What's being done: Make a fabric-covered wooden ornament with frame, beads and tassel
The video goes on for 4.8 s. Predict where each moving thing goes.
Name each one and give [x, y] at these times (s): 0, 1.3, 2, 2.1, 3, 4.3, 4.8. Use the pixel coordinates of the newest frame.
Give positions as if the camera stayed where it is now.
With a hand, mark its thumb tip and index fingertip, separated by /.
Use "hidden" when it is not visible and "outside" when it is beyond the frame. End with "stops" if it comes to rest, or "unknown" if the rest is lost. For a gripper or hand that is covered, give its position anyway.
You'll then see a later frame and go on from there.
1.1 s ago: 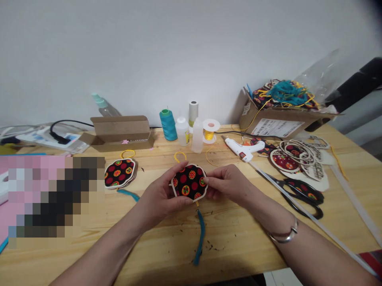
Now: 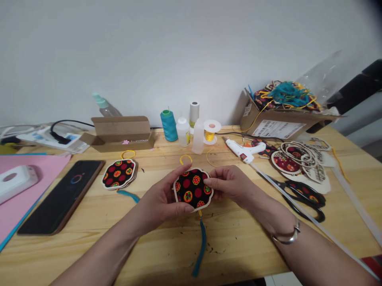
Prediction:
left hand: [192, 209]/[190, 165] [195, 212]/[193, 169] [195, 204]/[188, 162] [194, 205]/[188, 162] [194, 209]/[190, 167] [187, 185]/[183, 169] [187, 184]/[186, 171]
right hand: [201, 180]/[206, 186] [200, 184]/[204, 188] [207, 177]/[206, 179] [205, 179]/[205, 177] [200, 181]/[198, 182] [206, 176]/[208, 181] [206, 176]/[202, 164]

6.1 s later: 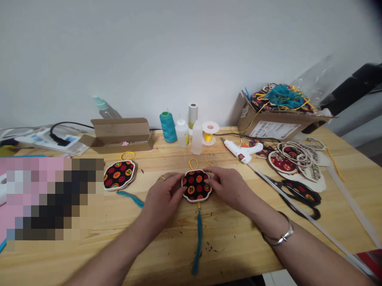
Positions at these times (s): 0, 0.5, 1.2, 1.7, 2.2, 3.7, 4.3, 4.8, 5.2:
left hand: [185, 185]/[187, 175] [190, 193]/[179, 159] [194, 197]/[185, 162] [194, 197]/[187, 163] [200, 200]/[190, 164] [197, 200]/[188, 162] [198, 199]/[188, 163] [196, 199]/[187, 163] [201, 199]/[190, 163]
right hand: [207, 179]/[201, 171] [204, 194]/[196, 164] [205, 198]/[196, 170] [205, 199]/[196, 172] [204, 198]/[196, 172] [205, 197]/[195, 169] [206, 198]/[197, 165] [206, 196]/[196, 168] [206, 197]/[194, 169]

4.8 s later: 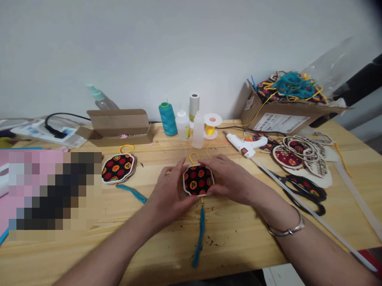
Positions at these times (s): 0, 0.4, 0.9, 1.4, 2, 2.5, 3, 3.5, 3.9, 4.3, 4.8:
left hand: [197, 194]/[188, 157] [202, 194]/[191, 157] stops
right hand: [207, 190]/[196, 162] [207, 191]/[195, 163] [204, 180]/[197, 168] [187, 176]/[189, 175] [191, 171]/[192, 174] [189, 182]/[189, 185] [194, 180]/[197, 183] [190, 180]/[189, 183] [193, 178]/[194, 182] [194, 185]/[190, 186] [197, 182]/[191, 180]

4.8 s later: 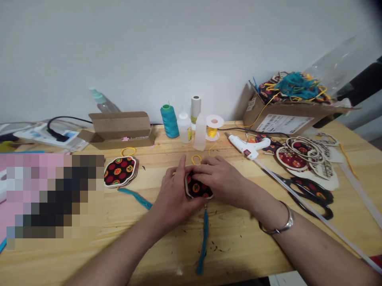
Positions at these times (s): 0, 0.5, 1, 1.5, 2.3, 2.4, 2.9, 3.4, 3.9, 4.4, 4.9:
left hand: [205, 195]/[187, 154] [206, 195]/[187, 153] [205, 196]/[190, 155] [206, 195]/[189, 155] [205, 197]/[189, 155] [205, 197]/[189, 155] [202, 198]/[197, 165] [202, 198]/[199, 176] [197, 188]/[200, 184] [188, 182]/[192, 183] [201, 200]/[194, 168]
right hand: [200, 185]/[194, 183] [201, 184]/[193, 186] [216, 174]/[218, 176] [206, 189]/[198, 172] [210, 194]/[204, 176] stops

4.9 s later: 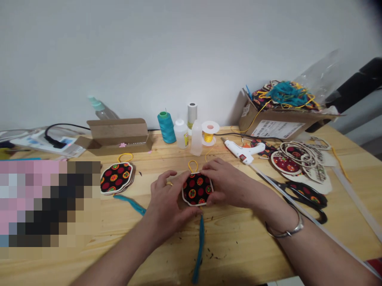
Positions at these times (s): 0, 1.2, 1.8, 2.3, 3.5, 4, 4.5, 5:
left hand: [197, 206]/[190, 174] [198, 207]/[188, 195] [197, 208]/[191, 184] [197, 205]/[193, 185] [198, 203]/[197, 176] [195, 202]/[187, 167] stops
right hand: [207, 201]/[200, 181] [206, 200]/[199, 179] [206, 201]/[199, 180] [206, 201]/[200, 181] [212, 199]/[203, 175] [224, 178]/[209, 167] [220, 178]/[208, 168] [220, 176]/[208, 166]

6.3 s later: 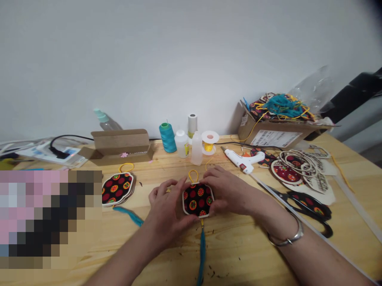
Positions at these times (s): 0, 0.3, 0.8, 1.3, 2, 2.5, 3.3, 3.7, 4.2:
small brown cardboard box with pink flower logo: [122, 148] [122, 148] [122, 148] [122, 148] [122, 148] [122, 148] [120, 147] [122, 143] [182, 167]
left hand: [193, 212]/[189, 179] [194, 212]/[189, 178] [196, 214]/[190, 182] [194, 215]/[190, 182] [193, 206]/[185, 176] [129, 159]/[136, 162] [137, 149]/[144, 153] [143, 163]/[141, 167] [188, 188]/[186, 209]
right hand: [208, 214]/[201, 190] [208, 215]/[200, 189] [208, 214]/[199, 188] [208, 215]/[199, 191] [210, 218]/[197, 176] [203, 193]/[199, 180] [200, 196]/[201, 188] [201, 184]/[197, 174] [201, 183]/[193, 175]

